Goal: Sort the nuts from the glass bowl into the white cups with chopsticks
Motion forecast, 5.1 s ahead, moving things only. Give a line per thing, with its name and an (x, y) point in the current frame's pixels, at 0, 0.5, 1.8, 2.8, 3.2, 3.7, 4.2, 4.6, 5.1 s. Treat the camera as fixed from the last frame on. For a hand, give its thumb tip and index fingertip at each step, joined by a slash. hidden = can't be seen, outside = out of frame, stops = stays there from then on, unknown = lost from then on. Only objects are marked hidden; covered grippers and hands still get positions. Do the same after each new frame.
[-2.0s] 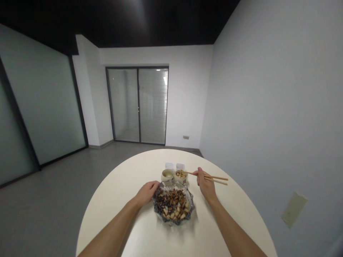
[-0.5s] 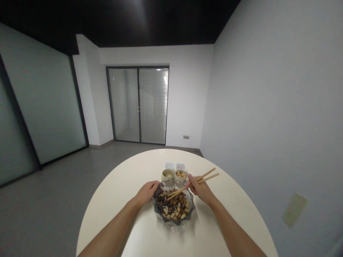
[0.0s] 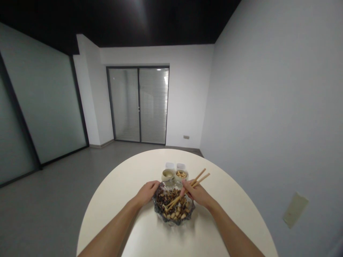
pair of wooden chopsticks: (187, 190) (192, 184) (196, 180) (205, 176) (206, 177) (196, 186) stops
pale nut: hidden (165, 194) (171, 185) (179, 173) hidden hidden hidden hidden hidden
right hand: (182, 180)/(181, 198) (189, 174)/(185, 187) (191, 171)/(188, 183) (199, 166)/(194, 176) (199, 167)/(194, 178) (190, 174)/(191, 193) stops

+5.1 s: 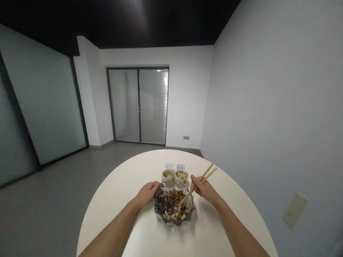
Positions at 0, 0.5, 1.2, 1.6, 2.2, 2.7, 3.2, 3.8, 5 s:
pair of wooden chopsticks: (196, 186) (195, 187) (195, 187) (195, 187) (198, 181) (198, 179) (194, 180) (200, 179) (201, 185)
pale nut: hidden hidden hidden (176, 207) (174, 192) (170, 178) (169, 177) hidden hidden
right hand: (190, 176)/(191, 193) (189, 177)/(189, 195) (189, 177)/(190, 195) (190, 176)/(190, 193) (194, 171)/(191, 185) (196, 169)/(189, 180) (190, 170)/(184, 179) (198, 169)/(190, 182) (194, 175)/(197, 194)

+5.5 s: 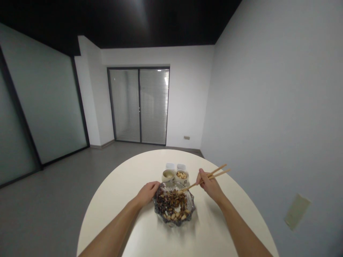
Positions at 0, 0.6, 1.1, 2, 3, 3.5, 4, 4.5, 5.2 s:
pair of wooden chopsticks: (204, 180) (201, 179) (198, 179) (195, 179) (193, 192) (197, 179) stops
pale nut: (180, 191) (174, 182) (173, 174) hidden hidden hidden hidden hidden hidden
pale nut: hidden hidden hidden hidden (174, 216) (172, 188) (171, 178) (171, 175) hidden
right hand: (200, 169)/(197, 185) (199, 169)/(193, 182) (195, 169)/(187, 180) (192, 171)/(184, 181) (190, 176)/(192, 195) (196, 167)/(193, 180) (199, 167)/(194, 177) (199, 167)/(192, 176) (196, 166)/(188, 176)

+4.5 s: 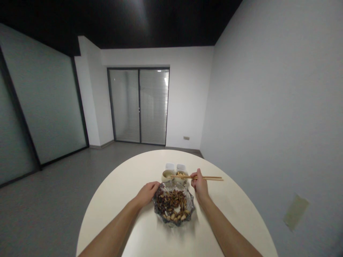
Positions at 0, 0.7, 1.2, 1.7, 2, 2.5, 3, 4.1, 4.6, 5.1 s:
pair of wooden chopsticks: (197, 178) (195, 178) (193, 189) (192, 194) (191, 193) (191, 194) (192, 193) (195, 184) (197, 180) (195, 180)
pale nut: hidden hidden hidden hidden hidden hidden (175, 218) (170, 195) (170, 178) (170, 177)
right hand: (198, 168)/(192, 177) (195, 167)/(187, 177) (190, 176)/(191, 197) (187, 180)/(190, 199) (186, 180)/(187, 199) (187, 180)/(189, 198) (189, 178)/(190, 198) (193, 172)/(190, 187) (194, 171)/(186, 182) (192, 170)/(185, 181)

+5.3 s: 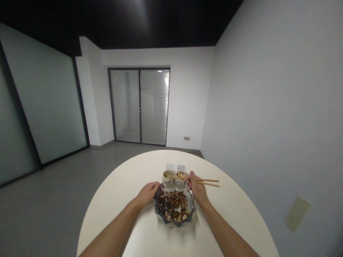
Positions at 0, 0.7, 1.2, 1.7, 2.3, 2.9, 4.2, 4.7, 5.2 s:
pair of wooden chopsticks: (194, 181) (194, 186) (187, 193) (186, 193) (188, 192) (189, 192) (195, 180) (193, 180) (197, 186)
pale nut: hidden hidden hidden (167, 214) (168, 212) (170, 213) (170, 176) hidden hidden
right hand: (191, 171)/(185, 181) (192, 173)/(189, 192) (184, 179)/(183, 200) (183, 180)/(182, 200) (185, 179)/(183, 199) (185, 179)/(184, 199) (192, 170)/(185, 180) (190, 170)/(183, 181) (194, 171)/(191, 192)

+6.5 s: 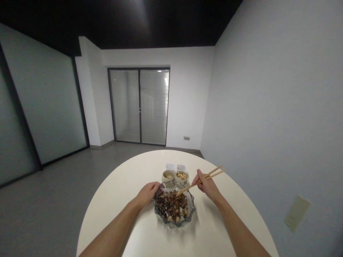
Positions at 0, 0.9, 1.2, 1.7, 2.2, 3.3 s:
pale nut: (178, 194) (173, 174) (171, 176) hidden hidden hidden
right hand: (197, 169)/(193, 185) (195, 168)/(186, 178) (191, 170)/(183, 179) (193, 170)/(184, 179) (195, 173)/(196, 194) (192, 176)/(193, 197)

